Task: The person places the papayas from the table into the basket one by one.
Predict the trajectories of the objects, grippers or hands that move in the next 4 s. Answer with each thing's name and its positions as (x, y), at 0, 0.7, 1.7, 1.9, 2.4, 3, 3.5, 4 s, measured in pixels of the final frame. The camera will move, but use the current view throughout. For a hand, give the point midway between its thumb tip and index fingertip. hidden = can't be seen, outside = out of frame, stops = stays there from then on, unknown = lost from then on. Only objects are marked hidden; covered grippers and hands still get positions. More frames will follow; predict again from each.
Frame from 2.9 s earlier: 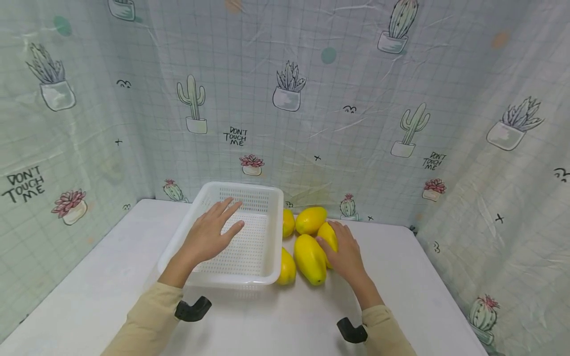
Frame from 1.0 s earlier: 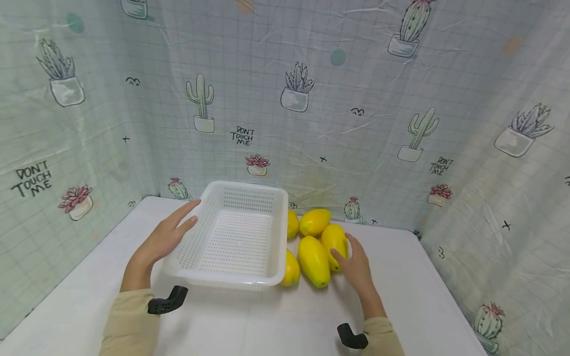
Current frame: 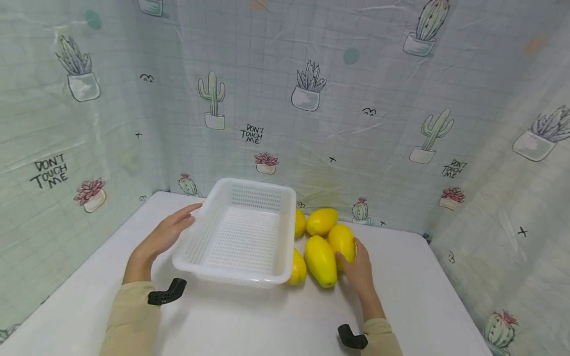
yellow papaya: (342, 245) (342, 245) (344, 244) (344, 242) (346, 239) (345, 235) (343, 233) (341, 233)
right hand: (347, 247) (347, 248) (352, 245) (353, 243) (354, 240) (354, 236) (350, 234) (348, 234)

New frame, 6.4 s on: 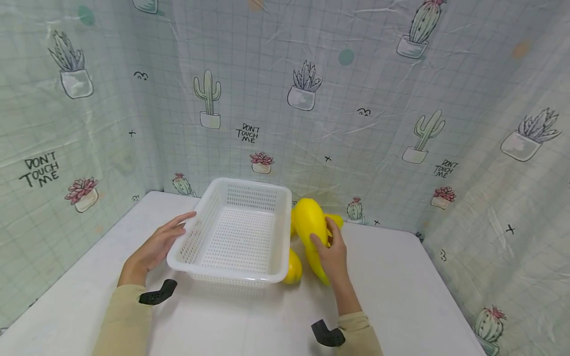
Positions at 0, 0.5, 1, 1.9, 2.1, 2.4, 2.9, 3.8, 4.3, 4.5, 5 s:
yellow papaya: (311, 223) (307, 222) (304, 222) (299, 224) (298, 224) (297, 223) (294, 224) (288, 226) (286, 227) (284, 227) (281, 228)
right hand: (317, 225) (314, 224) (311, 223) (305, 225) (304, 225) (303, 224) (300, 224) (298, 227) (296, 228) stops

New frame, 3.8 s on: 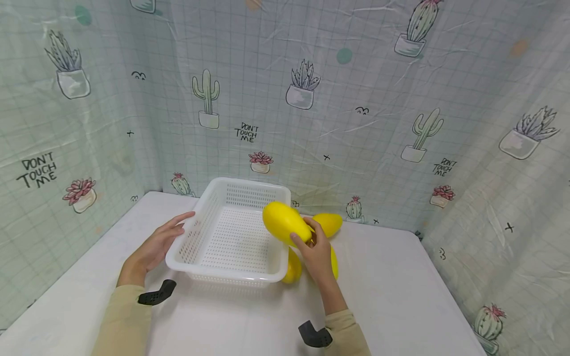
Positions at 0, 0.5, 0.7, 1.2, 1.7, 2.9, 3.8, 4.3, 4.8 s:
yellow papaya: (286, 223) (283, 223) (282, 224) (278, 225) (272, 230) (261, 248) (239, 252) stops
right hand: (296, 226) (294, 225) (294, 225) (291, 227) (287, 229) (271, 240) (269, 243) (275, 240) (284, 237)

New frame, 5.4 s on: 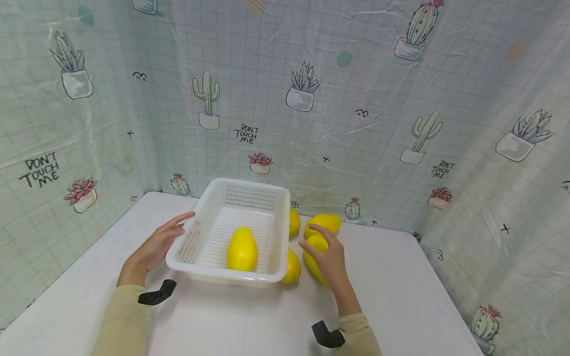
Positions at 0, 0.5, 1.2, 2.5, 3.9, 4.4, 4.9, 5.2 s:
yellow papaya with green tip: (318, 258) (318, 258) (318, 258) (320, 257) (319, 255) (317, 252) (315, 250) (314, 247)
right hand: (303, 234) (313, 236) (317, 238) (318, 246) (318, 245) (315, 241) (314, 238) (313, 237)

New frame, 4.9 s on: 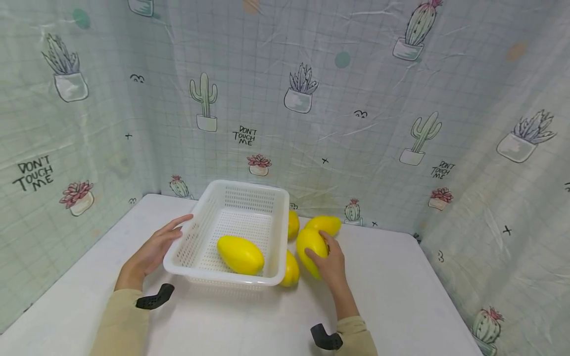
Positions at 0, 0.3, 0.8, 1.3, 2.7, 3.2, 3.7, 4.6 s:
yellow papaya with green tip: (312, 252) (310, 250) (310, 247) (309, 245) (303, 238) (299, 237) (297, 236) (293, 233)
right hand: (312, 240) (311, 238) (311, 236) (310, 234) (304, 227) (300, 226) (299, 225) (294, 221)

